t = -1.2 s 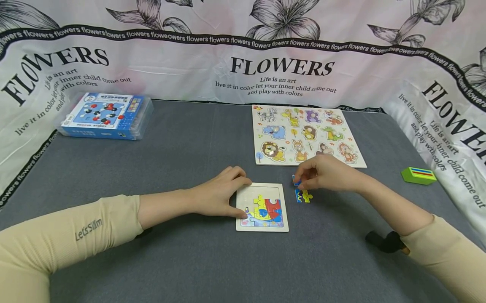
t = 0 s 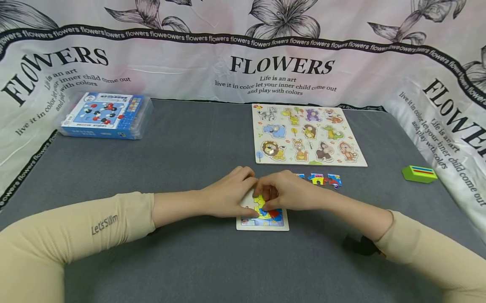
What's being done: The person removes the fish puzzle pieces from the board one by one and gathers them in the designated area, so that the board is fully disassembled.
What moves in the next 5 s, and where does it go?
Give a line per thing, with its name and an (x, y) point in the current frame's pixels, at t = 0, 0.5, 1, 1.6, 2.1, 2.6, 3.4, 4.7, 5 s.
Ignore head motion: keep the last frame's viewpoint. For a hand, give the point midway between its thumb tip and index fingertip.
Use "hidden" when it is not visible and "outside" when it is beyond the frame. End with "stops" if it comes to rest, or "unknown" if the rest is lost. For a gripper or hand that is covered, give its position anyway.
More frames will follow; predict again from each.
yellow center puzzle piece: (260, 205) (260, 204) (260, 204) (260, 204) (261, 204) (261, 203) (262, 197) (317, 190) (320, 193)
right hand: (262, 203) (263, 204) (262, 205) (263, 204) (263, 205) (262, 205) (266, 192) (320, 183) (323, 185)

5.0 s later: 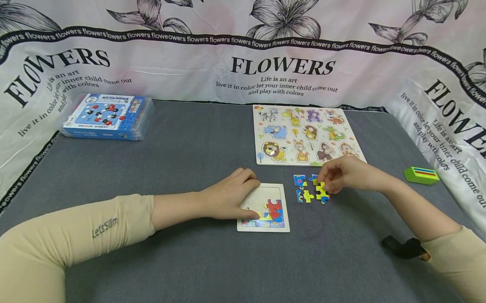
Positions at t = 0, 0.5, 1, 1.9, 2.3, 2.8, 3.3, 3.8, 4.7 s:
left hand: (264, 200) (264, 200) (264, 200) (269, 200) (277, 205) stops
right hand: (324, 186) (324, 188) (324, 189) (294, 192) (277, 200) (275, 206) (276, 207) (277, 203) (281, 201)

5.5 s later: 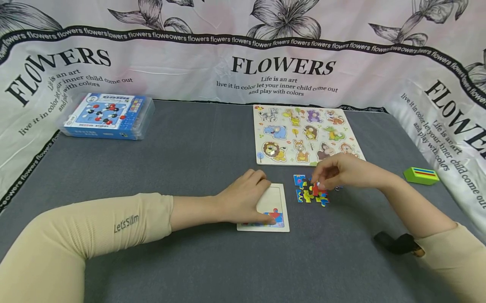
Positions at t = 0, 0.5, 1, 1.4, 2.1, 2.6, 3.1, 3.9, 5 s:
red fish-eye puzzle piece: (317, 189) (338, 198) stops
left hand: (275, 204) (276, 204) (276, 204) (275, 204) (275, 204) (275, 203) (264, 205) (257, 207) (257, 207)
right hand: (318, 186) (339, 192) (339, 191) (340, 193) (337, 190) (307, 185) (268, 196) (253, 215) (254, 216)

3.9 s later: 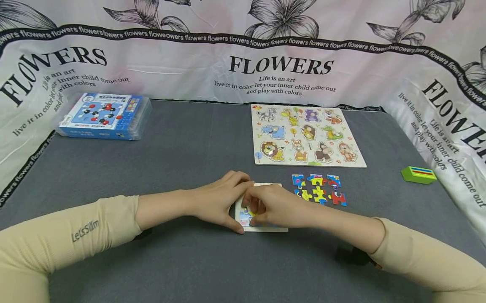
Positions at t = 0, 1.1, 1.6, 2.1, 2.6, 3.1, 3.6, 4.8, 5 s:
blue corner puzzle piece with pink spot: (245, 218) (245, 218) (246, 217) (245, 216) (267, 210) (292, 206) (301, 214) (304, 215) (306, 218)
right hand: (252, 215) (252, 216) (251, 215) (250, 212) (271, 205) (295, 201) (305, 206) (306, 203) (301, 200)

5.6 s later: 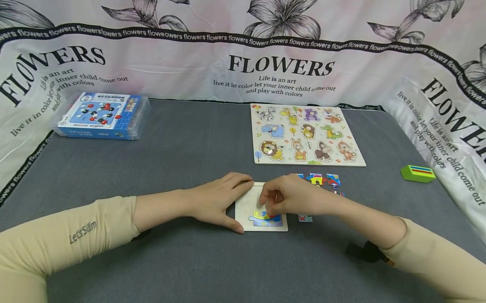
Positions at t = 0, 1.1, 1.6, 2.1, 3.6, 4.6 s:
light blue puzzle piece with yellow stripe: (260, 220) (260, 219) (260, 219) (260, 219) (261, 217) (298, 203)
right hand: (269, 209) (265, 218) (265, 218) (266, 218) (266, 215) (301, 197)

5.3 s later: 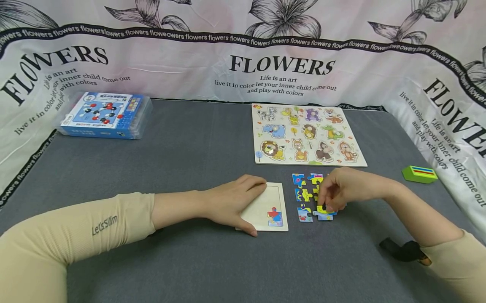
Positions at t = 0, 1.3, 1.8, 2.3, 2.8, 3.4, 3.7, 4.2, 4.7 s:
right hand: (327, 208) (315, 200) (289, 208) (275, 217) (274, 219) (276, 219) (277, 219) (277, 219) (280, 214)

